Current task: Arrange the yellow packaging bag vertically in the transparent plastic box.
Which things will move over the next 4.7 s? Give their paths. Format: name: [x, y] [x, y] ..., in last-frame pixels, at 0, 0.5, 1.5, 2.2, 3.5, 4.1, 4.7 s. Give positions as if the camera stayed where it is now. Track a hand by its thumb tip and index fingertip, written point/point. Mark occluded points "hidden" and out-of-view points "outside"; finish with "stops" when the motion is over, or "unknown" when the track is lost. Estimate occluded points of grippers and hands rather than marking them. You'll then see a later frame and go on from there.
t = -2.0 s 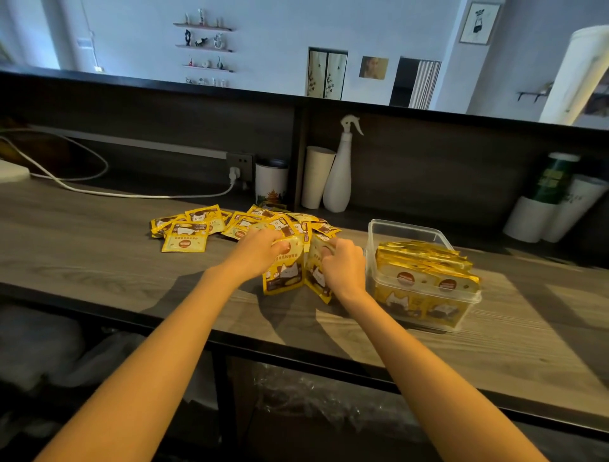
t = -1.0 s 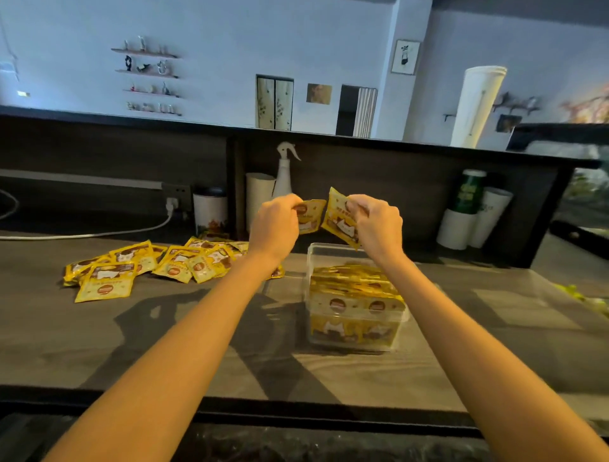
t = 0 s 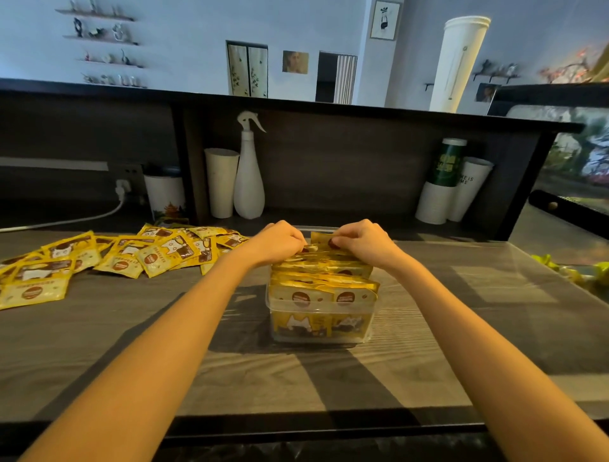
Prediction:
yellow cat-print packet: [166, 253] [166, 253] [166, 253] [166, 253] [166, 253] [171, 259] [156, 272]
yellow cat-print packet: hidden hidden hidden hidden [204, 246] [209, 251] [207, 268]
left hand: [299, 244]/[307, 252] [311, 248]/[311, 250] [305, 247]/[300, 260] [304, 232]/[300, 250] [147, 254]/[136, 262] [173, 266]/[145, 256] [152, 280]/[130, 279]
right hand: [331, 238]/[326, 242] [337, 247]/[327, 247] [341, 248]/[329, 251] [332, 235]/[325, 240] [203, 254]/[211, 243] [206, 255]/[202, 254] [199, 261]/[206, 255]

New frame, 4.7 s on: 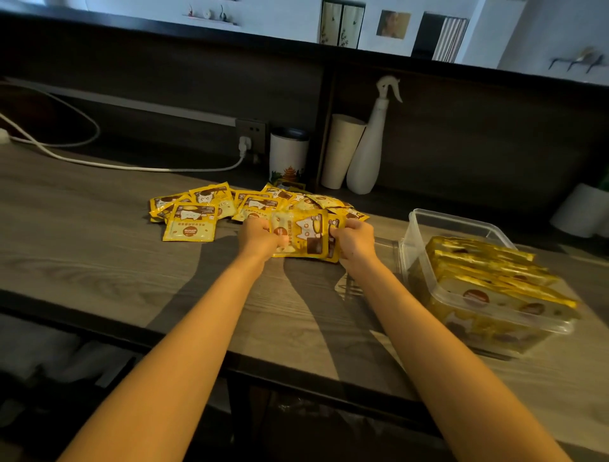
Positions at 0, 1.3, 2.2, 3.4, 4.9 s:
yellow cat-print packet: [299, 234] [316, 287] [302, 265] [461, 220] [454, 242]
yellow cat-print packet: [335, 238] [356, 272] [347, 265] [501, 226] [493, 247]
left hand: [287, 240]/[275, 236] [330, 260]/[328, 261] [308, 229]/[308, 224] [469, 203]/[472, 202] [451, 236]/[454, 234]
right hand: [330, 230]/[334, 225] [347, 237]/[344, 248] [350, 232]/[347, 240] [524, 212]/[510, 211] [504, 242]/[483, 243]

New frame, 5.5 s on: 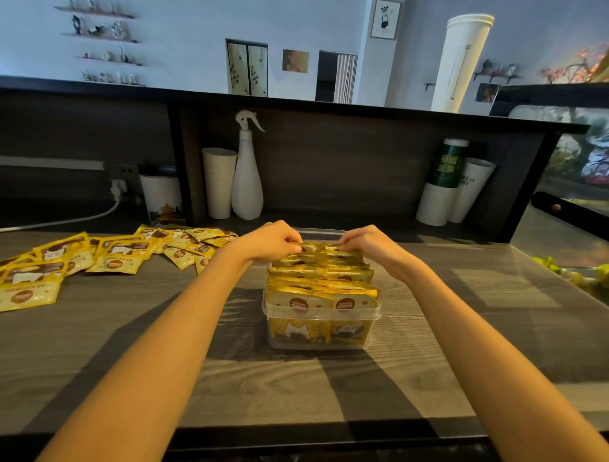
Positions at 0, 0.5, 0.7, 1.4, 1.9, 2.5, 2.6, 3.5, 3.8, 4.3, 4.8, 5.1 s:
yellow cat-print packet: [29, 286] [29, 286] [29, 286] [29, 286] [12, 288] [30, 281] [30, 281] [52, 286] [102, 309] [113, 328] [128, 311] [129, 313]
yellow cat-print packet: [119, 257] [119, 257] [119, 257] [119, 257] [119, 257] [118, 287] [128, 296] [153, 283] [186, 291] [204, 299] stops
left hand: [302, 247]/[304, 255] [304, 238]/[293, 260] [298, 236]/[301, 250] [91, 262]/[95, 283] [72, 290]/[34, 267] [88, 319]/[95, 265] [86, 325]/[95, 267] [85, 288]/[76, 291] [132, 300]/[113, 301] [147, 306]/[128, 302] [132, 281]/[119, 267] [132, 281]/[134, 271]
right hand: [339, 244]/[331, 253] [327, 240]/[325, 250] [328, 237]/[327, 245] [153, 265]/[158, 260] [127, 284]/[133, 279] [121, 283]/[104, 252] [111, 289]/[101, 265] [149, 281]/[147, 275] [179, 290]/[181, 280] [204, 278]/[203, 276] [190, 280]/[210, 262] [187, 278]/[207, 263]

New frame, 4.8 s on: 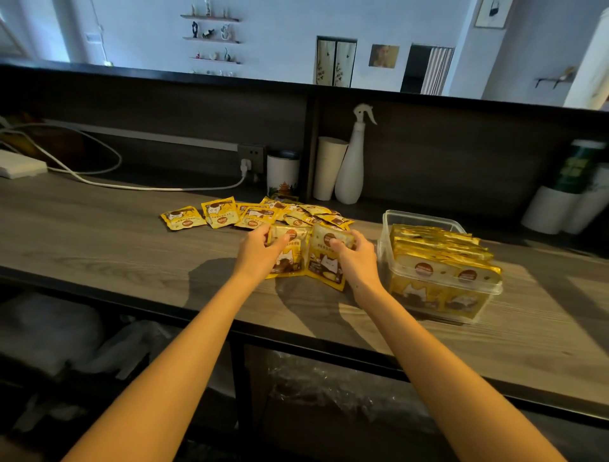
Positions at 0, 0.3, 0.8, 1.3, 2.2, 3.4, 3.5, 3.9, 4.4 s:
yellow cat-print packet: [287, 251] [290, 252] [300, 216] [376, 167] [416, 223] [418, 227] [421, 226] [418, 230] [422, 228]
yellow cat-print packet: [328, 255] [330, 255] [333, 226] [414, 178] [451, 216] [443, 227] stops
left hand: [288, 231]/[274, 221] [289, 231]/[286, 225] [295, 193]/[294, 191] [357, 150]/[359, 145] [404, 210]/[405, 212] [407, 222]/[407, 228] [410, 220]/[407, 220] [421, 224]/[415, 237] [422, 219]/[412, 228]
right hand: [328, 237]/[339, 227] [328, 235]/[337, 228] [345, 201]/[336, 206] [442, 160]/[431, 161] [464, 206]/[455, 204] [452, 218]/[440, 220] [452, 221]/[441, 224] [449, 226]/[439, 228] [452, 224]/[443, 231]

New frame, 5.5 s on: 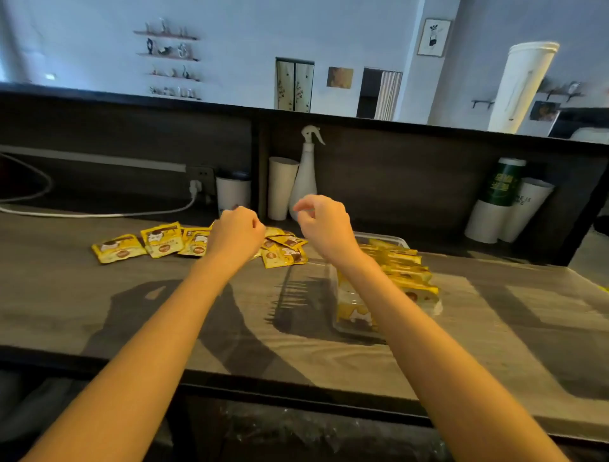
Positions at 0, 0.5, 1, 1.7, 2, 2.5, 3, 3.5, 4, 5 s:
yellow cat-print packet: [163, 239] [163, 239] [163, 239] [168, 256] [189, 269] [201, 283] [231, 269] [243, 285] [238, 269] [364, 210]
yellow cat-print packet: [196, 244] [196, 244] [196, 244] [212, 237] [226, 248] [260, 258] [275, 251] [278, 282] [276, 278] [399, 209]
left hand: [252, 218]/[257, 232] [204, 264]/[204, 262] [203, 243]/[206, 255] [174, 261]/[183, 256] [193, 272]/[194, 274] [228, 291]/[215, 262] [234, 248]/[223, 242] [245, 258]/[242, 255] [240, 250]/[239, 247] [358, 199]/[366, 192]
right hand: [302, 209]/[292, 206] [245, 264]/[240, 261] [234, 248]/[235, 245] [212, 249]/[233, 237] [236, 253]/[239, 251] [271, 236]/[275, 238] [279, 248]/[288, 233] [285, 267]/[281, 264] [285, 254]/[284, 264] [419, 199]/[405, 200]

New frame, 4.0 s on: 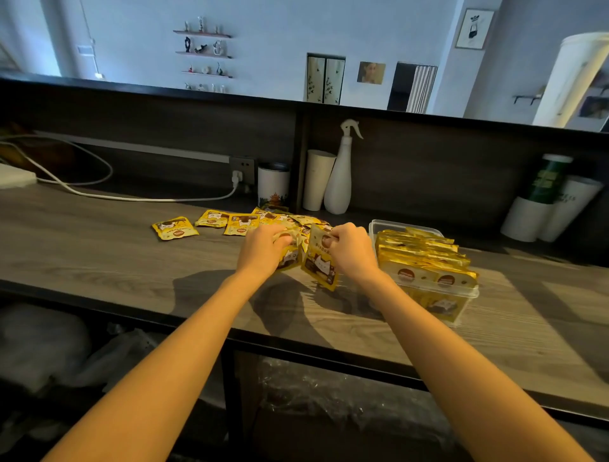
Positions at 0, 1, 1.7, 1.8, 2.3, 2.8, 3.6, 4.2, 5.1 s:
yellow cat-print packet: [286, 248] [406, 198] [397, 228] [398, 229] [402, 236] [402, 238] [401, 239] [402, 235] hidden
yellow cat-print packet: [321, 257] [445, 195] [438, 219] [437, 220] [438, 233] [441, 235] [445, 234] [443, 232] hidden
left hand: [289, 231]/[287, 228] [398, 189]/[406, 183] [393, 227]/[410, 222] [390, 228]/[411, 227] [417, 230]/[412, 239] [415, 232]/[415, 241] [412, 231]/[411, 240] [408, 224]/[407, 237] [278, 218]/[283, 225]
right hand: [328, 237]/[326, 246] [459, 191]/[444, 191] [436, 219]/[427, 213] [434, 221]/[424, 217] [432, 233]/[418, 235] [434, 234]/[418, 236] [429, 230]/[418, 237] [423, 224]/[416, 231] [306, 230]/[298, 228]

